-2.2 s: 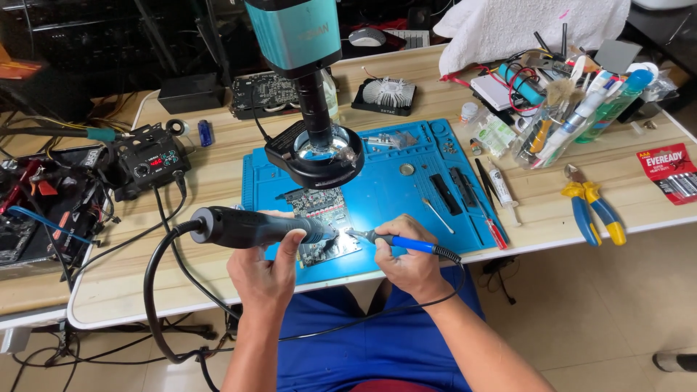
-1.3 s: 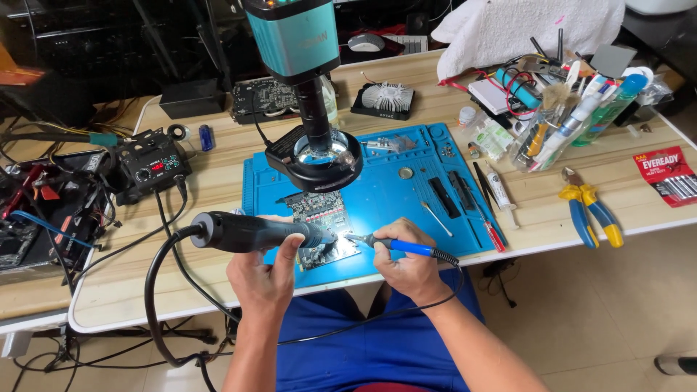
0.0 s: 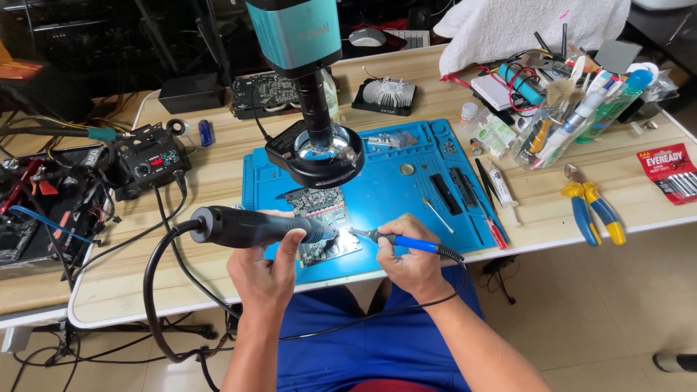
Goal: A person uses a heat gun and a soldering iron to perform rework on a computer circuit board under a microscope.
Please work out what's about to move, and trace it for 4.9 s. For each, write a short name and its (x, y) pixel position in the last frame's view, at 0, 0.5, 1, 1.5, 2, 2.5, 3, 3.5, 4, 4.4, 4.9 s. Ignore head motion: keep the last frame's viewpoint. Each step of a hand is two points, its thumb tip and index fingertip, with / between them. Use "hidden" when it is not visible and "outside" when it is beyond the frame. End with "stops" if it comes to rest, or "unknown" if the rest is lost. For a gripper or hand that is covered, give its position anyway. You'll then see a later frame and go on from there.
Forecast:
black heat gun: (256, 229) (256, 229) (252, 229) (253, 229) (249, 228) (245, 226) (238, 229) (120, 320) (26, 276) (65, 213) (82, 192)
left hand: (300, 227)/(278, 213) (299, 229)/(279, 219) (298, 229)/(278, 217) (299, 227)/(278, 218) (295, 225)/(276, 219) (293, 223)/(274, 220) (287, 225)/(271, 218) (208, 287)/(196, 261) (44, 264)/(20, 265) (44, 239)/(59, 219) (54, 218)/(77, 200)
right hand: (383, 234)/(380, 233) (380, 234)/(377, 232) (380, 235)/(377, 233) (379, 235)/(377, 233) (382, 233)/(381, 232) (383, 233)/(381, 233) (384, 234)/(382, 233) (388, 234)/(385, 230) (386, 234)/(391, 220) stops

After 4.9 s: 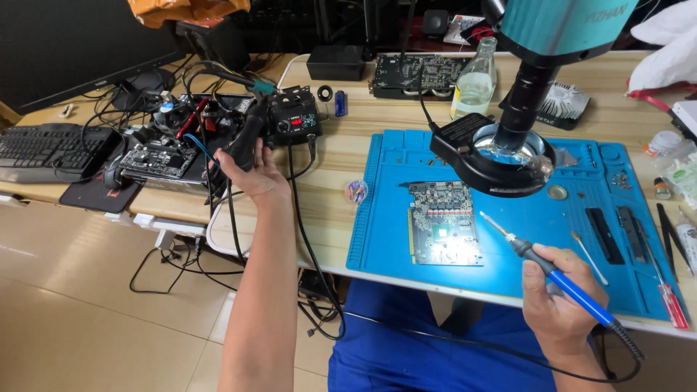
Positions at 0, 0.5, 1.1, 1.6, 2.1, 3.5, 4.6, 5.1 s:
black heat gun: (246, 138) (257, 121) (269, 135) (273, 133) (278, 139) stops
blue soldering iron: (553, 273) (555, 275) (554, 276) (564, 276) (567, 275) (593, 275) (588, 274) (587, 273)
graphics card circuit board: (443, 223) (443, 223) (443, 223) (443, 223) (443, 223) (457, 225) (455, 238) (458, 245)
left hand: (219, 155)/(233, 143) (247, 126)/(264, 129) (281, 149)/(266, 138) (268, 167)/(262, 154) (420, 180)/(420, 177) (429, 173)/(416, 184) (406, 218)/(410, 222) (403, 240)/(407, 241)
right hand: (530, 264)/(541, 247) (529, 263)/(542, 247) (530, 262)/(540, 247) (542, 256)/(545, 247) (546, 255)/(552, 246) (578, 259)/(589, 244) (573, 258)/(582, 243) (571, 259)/(581, 245)

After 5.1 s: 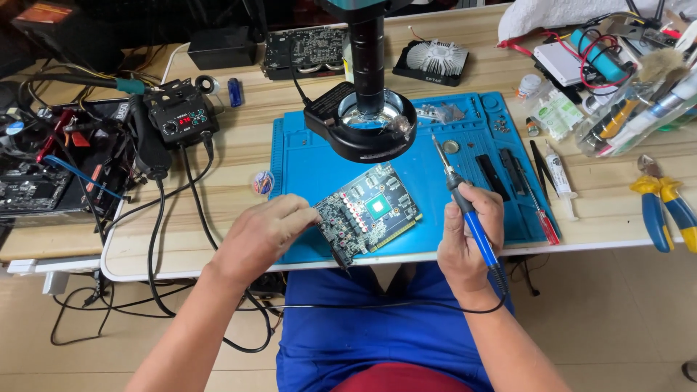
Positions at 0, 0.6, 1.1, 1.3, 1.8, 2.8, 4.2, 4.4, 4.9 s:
blue soldering iron: (469, 215) (475, 217) (477, 218) (477, 217) (477, 216) (480, 218) stops
graphics card circuit board: (366, 213) (378, 216) (390, 219) (390, 218) (395, 217) (401, 229) (406, 229) stops
left hand: (311, 221)/(315, 220) (341, 253)/(345, 251) (375, 264)/(372, 262) (376, 266)/(370, 261) (380, 263)/(378, 264) (390, 277)/(386, 277) (400, 278)/(394, 278) (400, 276)/(393, 278) (405, 275)/(393, 279)
right hand: (456, 205)/(462, 190) (459, 204)/(465, 189) (461, 209)/(466, 189) (460, 209)/(465, 188) (460, 211)/(467, 189) (463, 212)/(467, 193) stops

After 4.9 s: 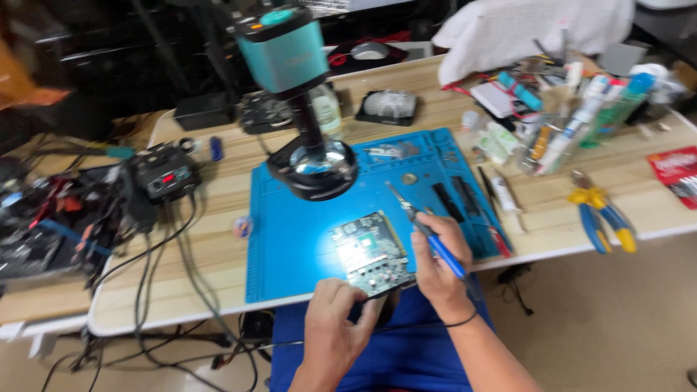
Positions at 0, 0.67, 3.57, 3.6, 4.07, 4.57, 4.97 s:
black heat gun: (137, 200) (127, 185) (191, 360) (192, 363) (165, 314) (222, 277) (239, 261)
blue soldering iron: (432, 240) (443, 234) (221, 348) (228, 346) (439, 291) (409, 252) (406, 250)
left hand: (373, 298)/(362, 302) (164, 198)/(127, 202) unknown
right hand: (418, 235)/(420, 217) (426, 227)/(431, 209) (223, 388)/(203, 364) outside/(212, 363) (410, 290)/(410, 265) (385, 247)/(387, 239) (378, 246)/(383, 242)

